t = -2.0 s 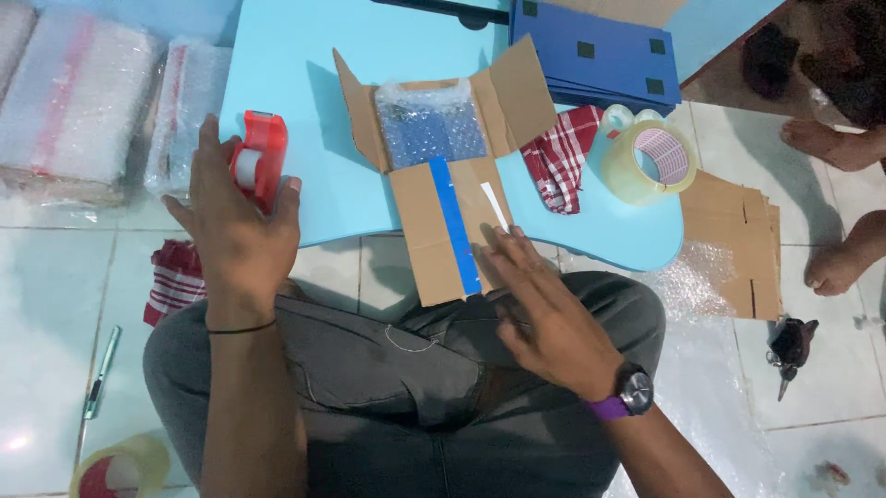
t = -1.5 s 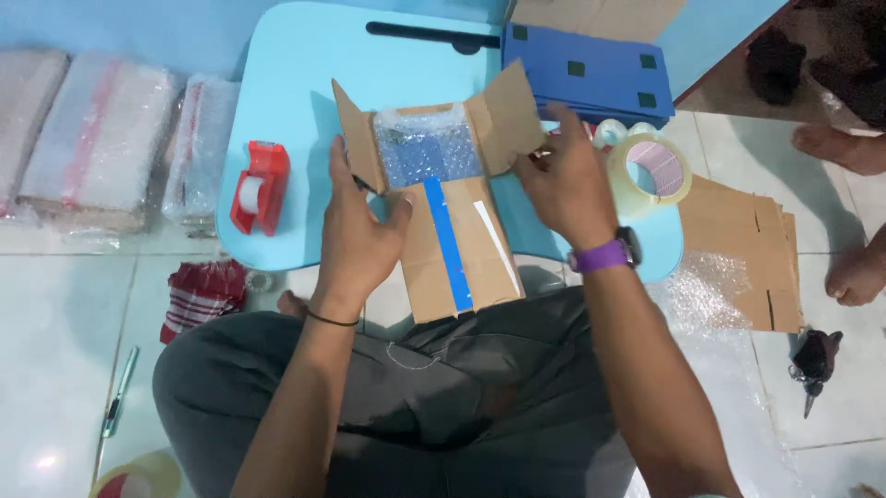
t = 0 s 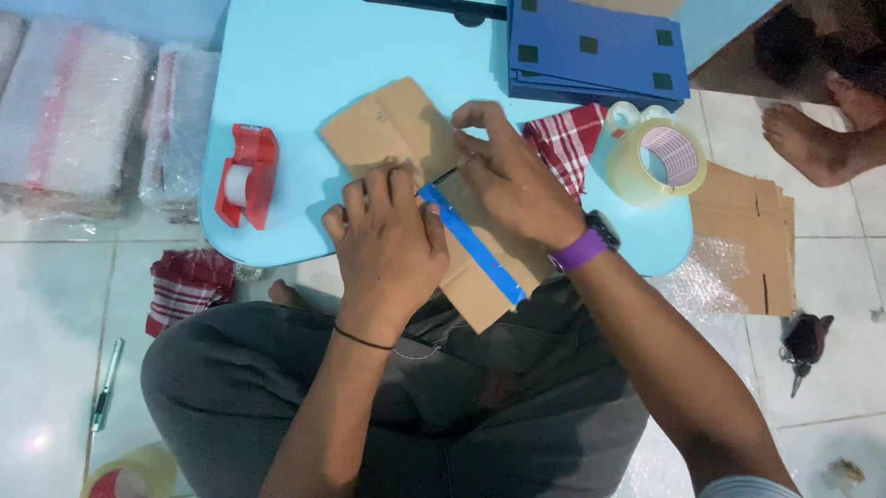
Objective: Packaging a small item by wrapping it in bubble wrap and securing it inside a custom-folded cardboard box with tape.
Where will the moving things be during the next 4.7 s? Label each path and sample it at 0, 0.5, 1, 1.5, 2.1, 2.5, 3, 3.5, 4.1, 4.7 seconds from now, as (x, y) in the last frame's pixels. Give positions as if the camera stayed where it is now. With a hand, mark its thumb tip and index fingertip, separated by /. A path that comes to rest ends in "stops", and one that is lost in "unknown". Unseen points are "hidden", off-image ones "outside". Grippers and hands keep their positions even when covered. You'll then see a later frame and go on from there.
cardboard box with blue tape stripe: (432, 191) (433, 194) (434, 205) (425, 200) (423, 221) (413, 195) (414, 195) (410, 195) stops
left hand: (431, 210)/(412, 173) (433, 212)/(403, 181) (432, 209)/(397, 186) (399, 246)/(383, 216) (436, 312)/(436, 266) (384, 160)/(394, 118) (400, 159)/(391, 103) (381, 128)/(377, 84) (385, 144)/(371, 96) (353, 178)/(333, 130)
right hand: (474, 160)/(459, 115) (436, 277)/(450, 209) (487, 273)/(490, 216) (525, 269)/(519, 236) (440, 194)/(456, 131) (422, 161)/(418, 111) (414, 157)/(410, 112) (410, 150)/(408, 105) (416, 144)/(409, 108) (518, 247)/(484, 199)

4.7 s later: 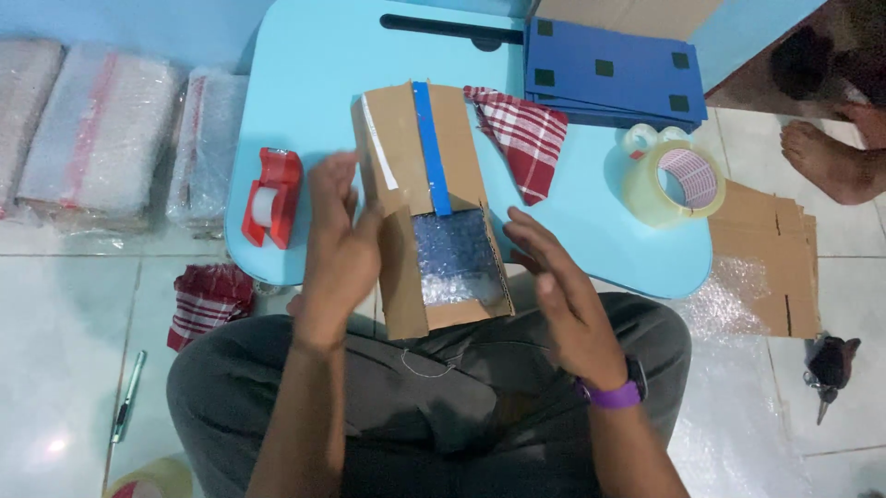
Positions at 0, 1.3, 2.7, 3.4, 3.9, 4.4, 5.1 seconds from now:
cardboard box with blue tape stripe: (429, 210) (408, 166) (401, 169) (408, 167) (405, 167) (395, 162) (377, 152)
left hand: (376, 199)/(358, 152) (435, 213)/(442, 161) (438, 213)/(435, 190) (444, 213)/(439, 192) (443, 214)/(440, 187) (434, 225)/(434, 229) (427, 222)/(430, 239)
right hand: (541, 272)/(506, 222) (486, 257)/(467, 227) (404, 130)/(374, 94) (401, 133)/(368, 93) (397, 139)/(355, 104) (324, 174)/(240, 127) (306, 191)/(274, 175)

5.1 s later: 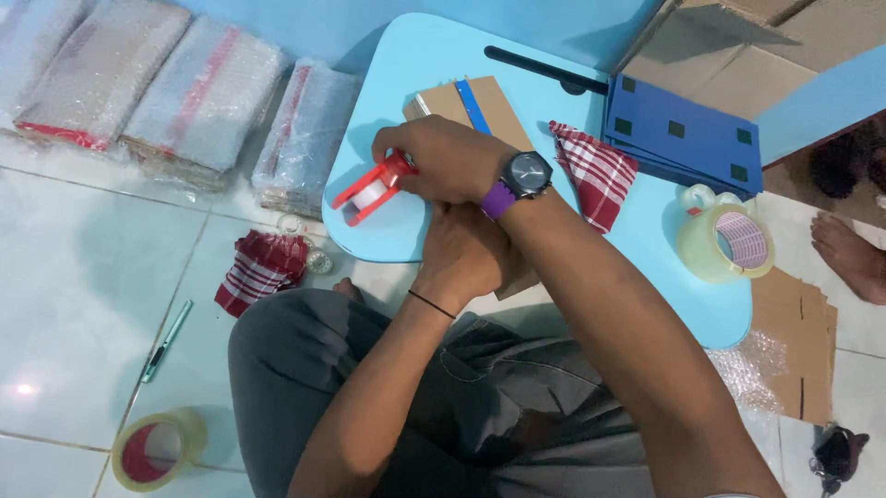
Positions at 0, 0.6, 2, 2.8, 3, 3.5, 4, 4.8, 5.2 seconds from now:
cardboard box with blue tape stripe: (478, 159) (489, 185) (484, 192) (489, 193) (494, 195) (493, 194) (491, 196) stops
red tape dispenser: (374, 187) (404, 164) (476, 151) (492, 163) (505, 161) (509, 162) (508, 167) (502, 169) (507, 163)
left hand: (504, 230)/(502, 247) (524, 225)/(507, 212) (464, 153)/(460, 119) (488, 148)/(489, 136) (499, 147)/(495, 129) (498, 151)/(497, 134) (497, 153)/(499, 146) (492, 149)/(495, 147) (493, 144)/(478, 108)
right hand: (404, 181)/(378, 162) (444, 167)/(423, 137) (507, 190)/(487, 146) (510, 161)/(510, 164) (517, 161)/(521, 160) (543, 145)/(542, 155) (533, 171)/(547, 178) (532, 180)/(543, 184) (579, 196)/(567, 188)

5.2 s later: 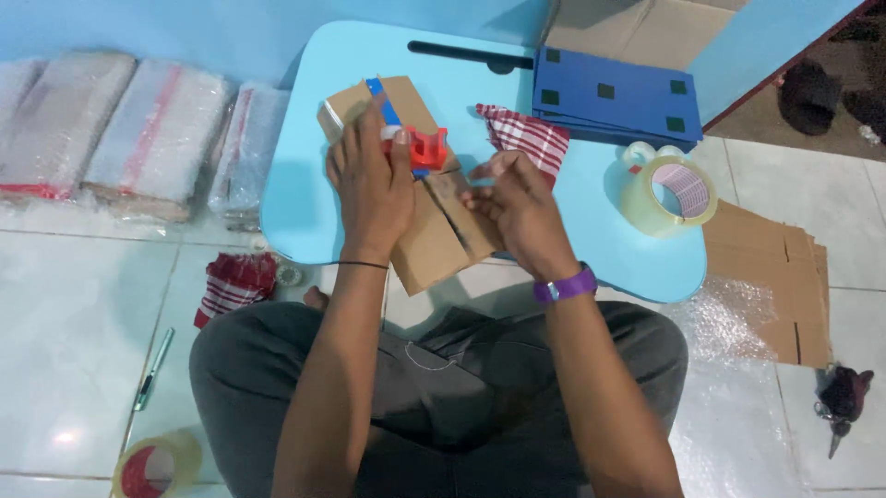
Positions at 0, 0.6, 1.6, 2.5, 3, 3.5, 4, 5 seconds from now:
cardboard box with blue tape stripe: (415, 185) (393, 178) stops
red tape dispenser: (418, 147) (395, 146) stops
left hand: (398, 131)/(380, 99) (407, 242)/(388, 213) (420, 242)/(412, 214) (440, 248)/(410, 210) (440, 248)/(412, 227) (440, 247)/(408, 228) (441, 250)/(411, 233) (446, 252)/(413, 239)
right hand: (494, 168)/(484, 163) (459, 216)/(456, 177) (467, 214)/(473, 167) (428, 217)/(439, 221) (420, 220)/(430, 227) (418, 216)/(429, 227) (424, 220)/(448, 227) (427, 231)/(444, 200)

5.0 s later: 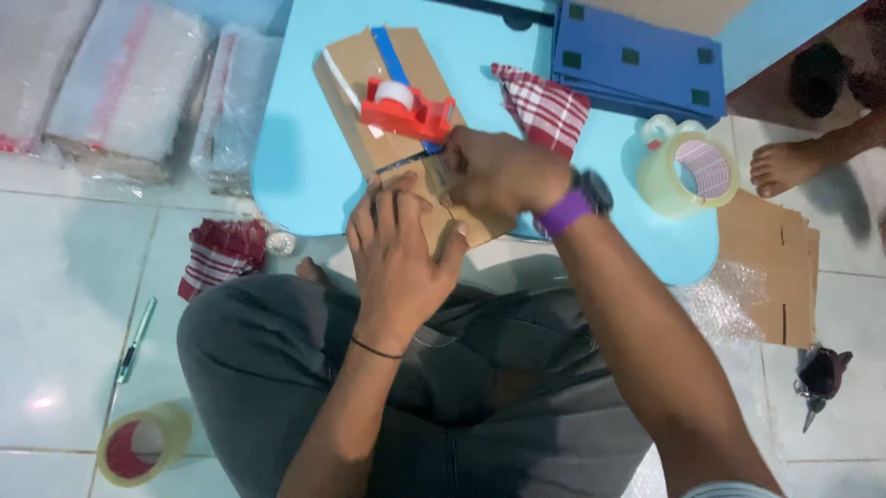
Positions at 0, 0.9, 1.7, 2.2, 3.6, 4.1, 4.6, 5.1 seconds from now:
cardboard box with blue tape stripe: (410, 148) (420, 155) (434, 157) (437, 156) (448, 226) (470, 222) (458, 189) (468, 192)
red tape dispenser: (406, 111) (486, 101) (630, 187) stops
left hand: (465, 229)/(428, 214) (464, 250)/(463, 214) (478, 245)/(444, 191) (475, 236)/(472, 203) (482, 236)/(471, 186) (433, 189)/(472, 161) (466, 170)/(461, 133) (469, 172)/(458, 139)
right hand: (442, 205)/(458, 172) (486, 140)/(512, 62) (520, 233)/(509, 199) (490, 251)/(499, 218) (488, 245)/(484, 186) (479, 214)/(484, 155) (469, 204)/(497, 143) (467, 222)/(485, 173)

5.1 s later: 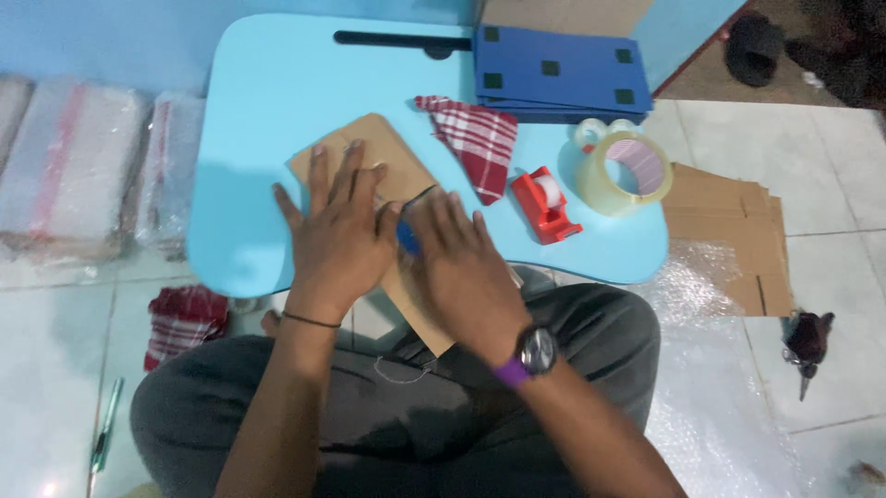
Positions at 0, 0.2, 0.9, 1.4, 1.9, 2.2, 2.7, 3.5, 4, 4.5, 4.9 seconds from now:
cardboard box with blue tape stripe: (399, 228) (402, 221) (399, 226) (391, 233) (382, 237) (414, 237) (366, 207) (358, 203) stops
large clear packing tape roll: (624, 173) (624, 173) (641, 185) (408, 202) (406, 197) (411, 194) (354, 173) (432, 259) (449, 260) (442, 261) (574, 216)
left hand: (397, 208)/(383, 176) (397, 203)/(382, 173) (391, 211)/(361, 177) (347, 225)/(350, 210) (302, 210)/(297, 162) (401, 236)/(350, 150) (389, 211)/(296, 130) (391, 322)/(349, 169) (418, 306)/(372, 202) (417, 298)/(370, 211) (478, 332)/(435, 223)
right hand: (399, 261)/(411, 208) (386, 306)/(414, 243) (630, 232)/(649, 219) (442, 249)/(429, 215) (466, 241)/(484, 174) (523, 292)/(539, 234) (458, 246)/(464, 189) (475, 327)/(478, 191) (506, 305)/(475, 214) (503, 295)/(464, 226) (629, 267)/(587, 193)

